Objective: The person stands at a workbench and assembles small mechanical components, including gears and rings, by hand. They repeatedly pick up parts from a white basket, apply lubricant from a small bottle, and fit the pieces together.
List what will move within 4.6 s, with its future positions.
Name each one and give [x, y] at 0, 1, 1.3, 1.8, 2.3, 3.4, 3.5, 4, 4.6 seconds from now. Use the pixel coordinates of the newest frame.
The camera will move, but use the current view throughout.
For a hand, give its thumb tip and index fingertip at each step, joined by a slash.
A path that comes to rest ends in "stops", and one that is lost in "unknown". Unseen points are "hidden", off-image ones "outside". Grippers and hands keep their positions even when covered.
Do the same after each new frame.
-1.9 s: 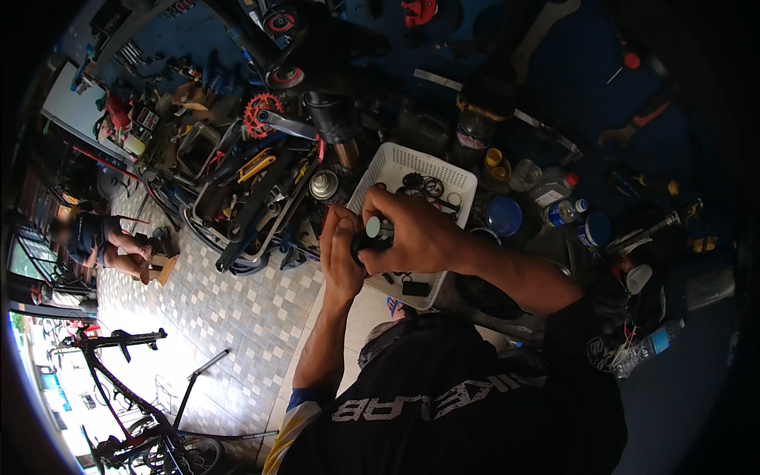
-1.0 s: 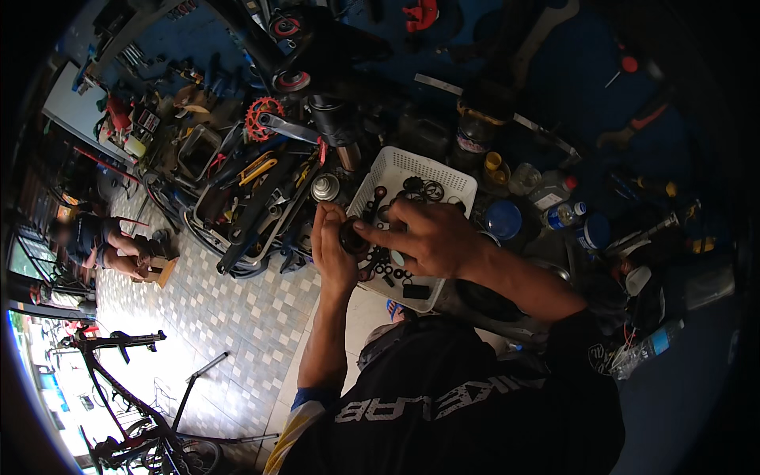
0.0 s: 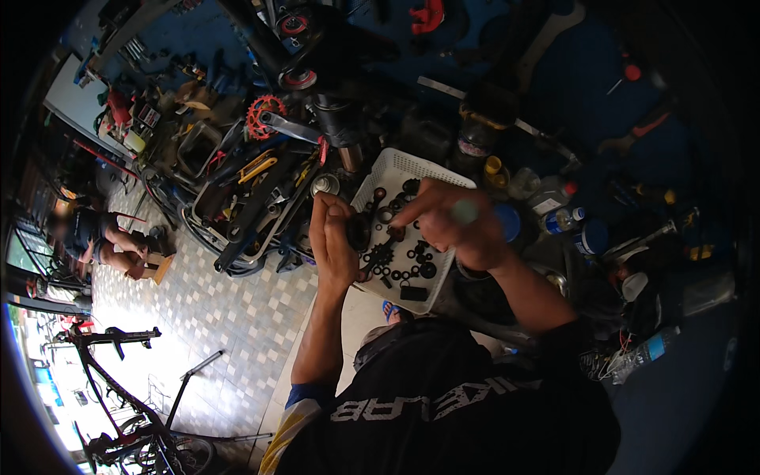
teal grease syringe: [462, 214] [476, 191] [474, 192] [478, 225] hidden [440, 227] [434, 227] [406, 233] [429, 239]
black threaded bearing cup: [359, 232] [385, 243] [384, 243] [363, 243] [372, 242] [362, 237] [363, 231] [375, 228] [374, 216]
left hand: [331, 207]/[345, 215] [356, 217]/[370, 223] [356, 218]/[369, 223] [334, 219]/[350, 223] [348, 217]/[361, 223] [333, 231]/[335, 221] [335, 230]/[338, 220] [349, 192]/[371, 200] [351, 210]/[363, 206]
right hand: [423, 223]/[403, 225] [502, 149]/[463, 166] [500, 150]/[464, 169] [493, 234]/[447, 177] [419, 268]/[383, 247] [427, 244]/[373, 241] [429, 236]/[374, 236] [381, 259]/[373, 180] [424, 247]/[384, 220]

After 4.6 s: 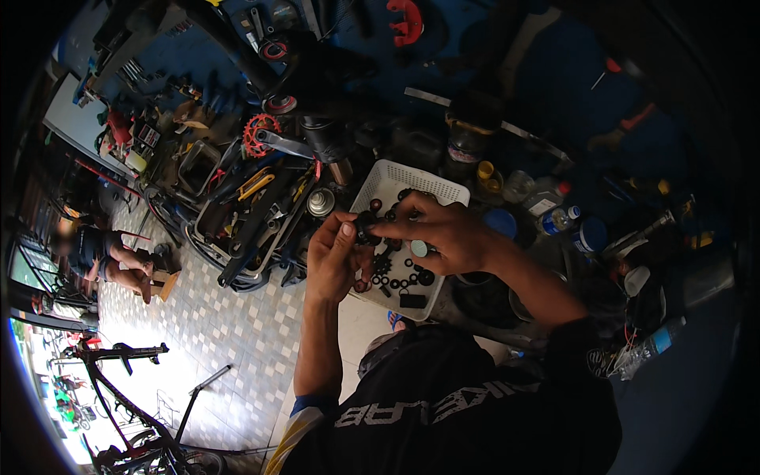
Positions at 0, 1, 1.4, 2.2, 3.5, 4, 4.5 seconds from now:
teal grease syringe: [420, 247] [421, 229] [435, 225] [430, 245] [470, 197] [451, 211] [431, 225]
black threaded bearing cup: [367, 228] [365, 231] [360, 223] [361, 219] [329, 272] [329, 288] [316, 283]
left hand: [344, 223]/[356, 218] [367, 247]/[356, 218] [343, 225]/[352, 214] [359, 229]/[353, 205] [316, 284]/[316, 265] [315, 297]/[317, 279] [305, 291]/[304, 275]
right hand: [417, 255]/[375, 232] [410, 251]/[379, 233] [425, 243]/[387, 217] [409, 268]/[374, 226] [482, 209]/[463, 183] [417, 238]/[415, 223] [413, 259]/[403, 245]

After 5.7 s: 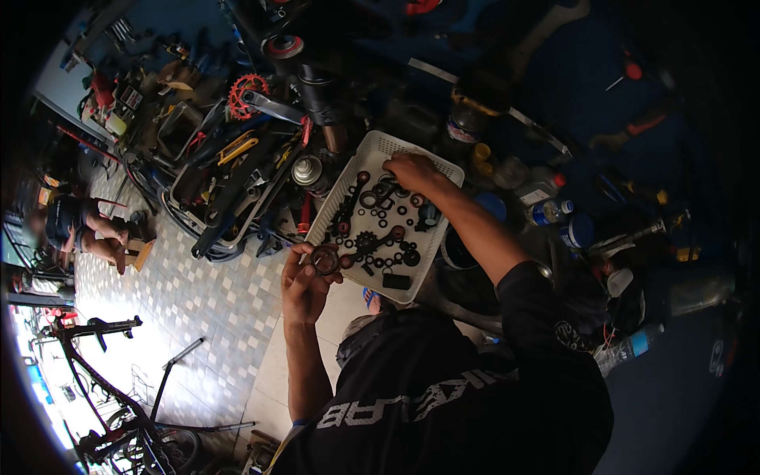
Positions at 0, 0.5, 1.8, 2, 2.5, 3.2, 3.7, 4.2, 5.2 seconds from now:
black threaded bearing cup: [324, 259] [342, 245] [351, 241] [369, 237] [369, 233] [362, 229] [357, 228] [353, 228] [358, 214]
dark bearing ring insert: hidden hidden [403, 190] [418, 201] [391, 206] [374, 227] [369, 230] [365, 231] [363, 213]
left hand: [309, 269]/[310, 247] [321, 255]/[328, 233] [332, 249]/[337, 230] [348, 244]/[353, 223] [347, 238]/[352, 219] [345, 237]/[341, 219] [347, 241]/[346, 229] [347, 241]/[346, 232] [337, 223]/[345, 215]
right hand: [401, 176]/[385, 168] [408, 171]/[401, 162] [417, 192]/[410, 190] [438, 190]/[411, 176] [400, 231]/[402, 217] [378, 254]/[373, 212] [372, 256]/[371, 216] [369, 256]/[364, 216] [372, 247]/[374, 186]

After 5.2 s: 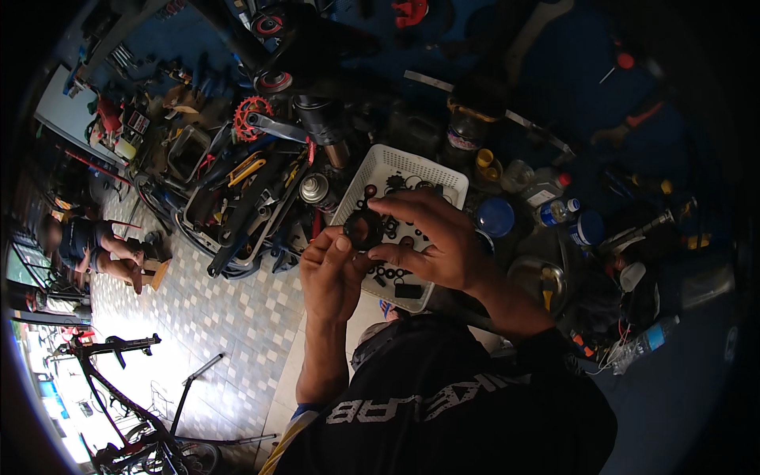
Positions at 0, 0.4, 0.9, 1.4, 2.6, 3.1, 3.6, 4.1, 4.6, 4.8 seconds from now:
black threaded bearing cup: [362, 229] [366, 231] [359, 234] [357, 234] [354, 235] [350, 236] [347, 235] [350, 244] [359, 230] [359, 227]
dark bearing ring insert: [366, 229] [374, 230] [368, 233] [365, 233] [364, 234] [361, 235] [357, 235] [351, 244] [361, 226] [360, 222]
left hand: [343, 239]/[351, 230] [362, 247]/[356, 234] [357, 245]/[353, 233] [348, 241]/[350, 234] [359, 249]/[351, 236] [345, 251]/[341, 237] [345, 249]/[343, 233] [320, 251]/[345, 232] [355, 239]/[348, 218] [350, 234]/[351, 217]
right hand: [378, 260]/[375, 202] [377, 262]/[365, 208] [380, 258]/[368, 223] [386, 254]/[382, 237] [379, 254]/[374, 217] [370, 257]/[361, 223] [368, 257]/[357, 226] [369, 253]/[357, 217] [372, 241]/[372, 216] [372, 240]/[370, 212]

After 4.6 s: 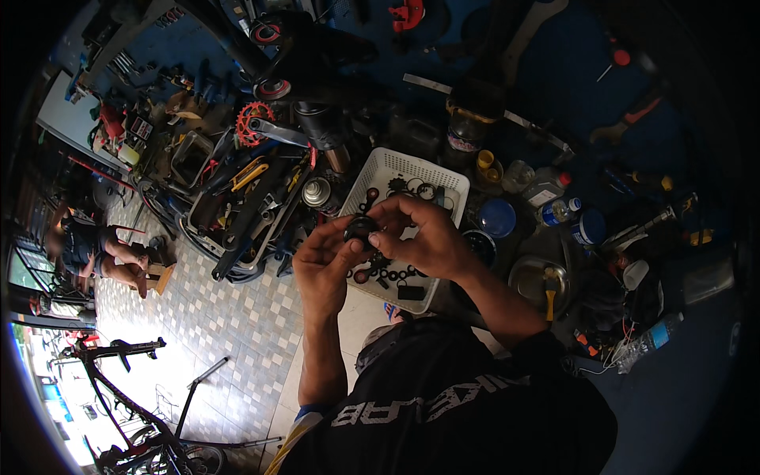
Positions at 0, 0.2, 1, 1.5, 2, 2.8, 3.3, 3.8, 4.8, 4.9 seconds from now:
black threaded bearing cup: [360, 233] [360, 229] [376, 256] [397, 278] [393, 281] [381, 170] [384, 179] stops
left hand: [356, 242]/[350, 221] [352, 237]/[352, 219] [370, 261]/[372, 263] [387, 280]/[394, 276] [387, 288]/[390, 291] [347, 246]/[342, 235] [357, 270]/[353, 261] [339, 242]/[340, 259] [379, 223]/[386, 209] [377, 223]/[383, 208]
right hand: [373, 243]/[372, 218] [373, 242]/[370, 214] [399, 269]/[379, 257] [402, 258]/[403, 288] [407, 292]/[398, 281] [381, 183]/[386, 163] [391, 181]/[387, 164] [440, 195]/[435, 180] [456, 208]/[449, 193] [461, 207]/[455, 193]

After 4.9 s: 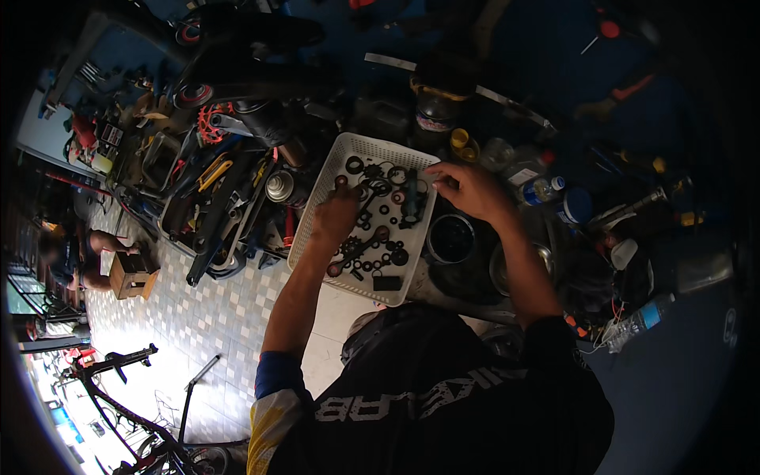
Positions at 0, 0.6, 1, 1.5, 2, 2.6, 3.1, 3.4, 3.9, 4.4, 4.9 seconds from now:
black metal ring cup: hidden [308, 246] [286, 259] [289, 257] [288, 257] [278, 262] [267, 271] [281, 267] [302, 265] [301, 260] [295, 263]
left hand: [349, 207]/[354, 191] [320, 255]/[301, 236] [294, 267]/[273, 251] [299, 268]/[278, 245] [294, 269]/[276, 246] [279, 274]/[267, 250] [262, 282]/[257, 257] [278, 278]/[272, 253] [302, 278]/[291, 248] [301, 271]/[288, 250] [291, 271]/[283, 251]
right hand: [435, 188]/[428, 173] [417, 177]/[406, 166] [402, 174]/[392, 165] [396, 168]/[386, 160] [408, 171]/[398, 165] [394, 215]/[385, 209] [400, 210]/[392, 209] [411, 224]/[398, 225] [410, 222]/[399, 221] [418, 176]/[405, 171] [412, 153]/[407, 146]

